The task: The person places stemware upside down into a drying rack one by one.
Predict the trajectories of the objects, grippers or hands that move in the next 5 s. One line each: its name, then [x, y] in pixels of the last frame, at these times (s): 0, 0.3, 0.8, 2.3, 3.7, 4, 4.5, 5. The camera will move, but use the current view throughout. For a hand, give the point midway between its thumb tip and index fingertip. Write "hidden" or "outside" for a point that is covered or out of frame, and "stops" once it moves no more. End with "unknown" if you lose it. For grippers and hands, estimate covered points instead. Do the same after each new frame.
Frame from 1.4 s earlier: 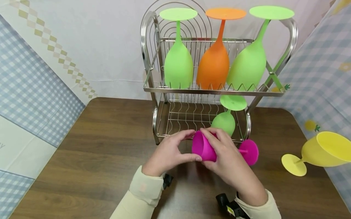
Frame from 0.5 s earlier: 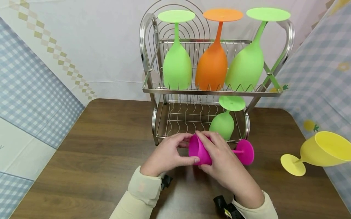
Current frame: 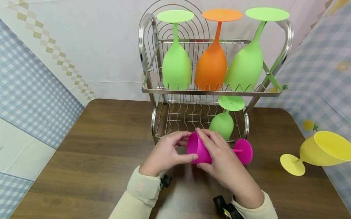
magenta plastic wine glass: [208, 149] [208, 146] [203, 140] [201, 132] stops
left hand: [197, 145] [196, 143] [189, 139] [184, 133] [183, 133] [184, 134] [185, 137] [186, 140]
right hand: [198, 146] [200, 144] [203, 141] [204, 137] [206, 127] stops

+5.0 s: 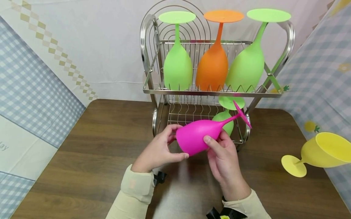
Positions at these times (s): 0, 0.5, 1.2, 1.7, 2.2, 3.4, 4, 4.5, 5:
left hand: [187, 141] [189, 143] [190, 144] [191, 145] [192, 146] [191, 146] [177, 130] [159, 117] [157, 120]
right hand: [208, 129] [206, 130] [203, 131] [200, 133] stops

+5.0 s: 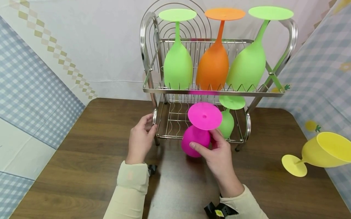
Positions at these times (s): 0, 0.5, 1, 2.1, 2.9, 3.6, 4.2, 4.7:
magenta plastic wine glass: [198, 134] [198, 134] [199, 131] [199, 119] [201, 120] stops
right hand: [197, 133] [197, 132] [199, 129] [200, 116] [204, 118] [210, 118] [234, 113] [248, 112]

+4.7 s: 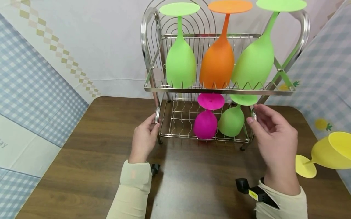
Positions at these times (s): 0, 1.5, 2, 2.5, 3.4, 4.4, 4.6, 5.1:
yellow plastic wine glass: [329, 154] [326, 152] [317, 150] [277, 147] [243, 151] [208, 165] stops
left hand: [160, 118] [160, 118] [160, 118] [162, 119] [181, 125] [206, 152] [207, 154] [207, 156]
right hand: [254, 111] [336, 131] [330, 130] [290, 127] [248, 138] [205, 160] [204, 160] [200, 162]

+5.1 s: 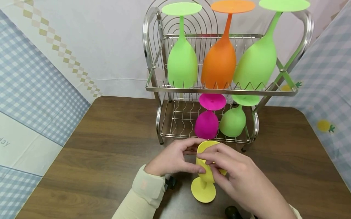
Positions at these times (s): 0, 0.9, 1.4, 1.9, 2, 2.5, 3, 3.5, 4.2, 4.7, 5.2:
yellow plastic wine glass: [209, 166] [204, 156] [203, 153] [206, 151] [208, 151] [215, 152] [218, 154] [218, 152] [214, 136] [210, 134] [210, 135]
left hand: [209, 156] [198, 147] [196, 144] [198, 145] [199, 145] [201, 146] [202, 147] [201, 147] [192, 137] [188, 135] [187, 136]
right hand: [202, 162] [226, 145] [207, 149] [208, 147] [209, 148] [209, 150] [207, 154] [206, 152] [225, 159] [222, 157] [222, 138]

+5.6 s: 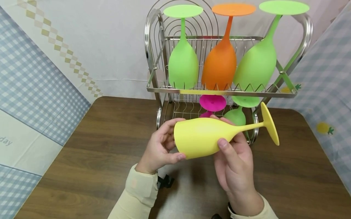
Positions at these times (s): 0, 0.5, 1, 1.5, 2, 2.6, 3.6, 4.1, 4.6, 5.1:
yellow plastic wine glass: [210, 136] [212, 135] [215, 135] [215, 135] [211, 136] [206, 136] [195, 134] [193, 132] [192, 131] [190, 128]
left hand: [187, 136] [189, 136] [190, 136] [175, 124] [160, 117] [161, 121] stops
right hand: [221, 127] [224, 126] [226, 126] [223, 126] [216, 129] [209, 129] [194, 129] [191, 126] [190, 124] [188, 121]

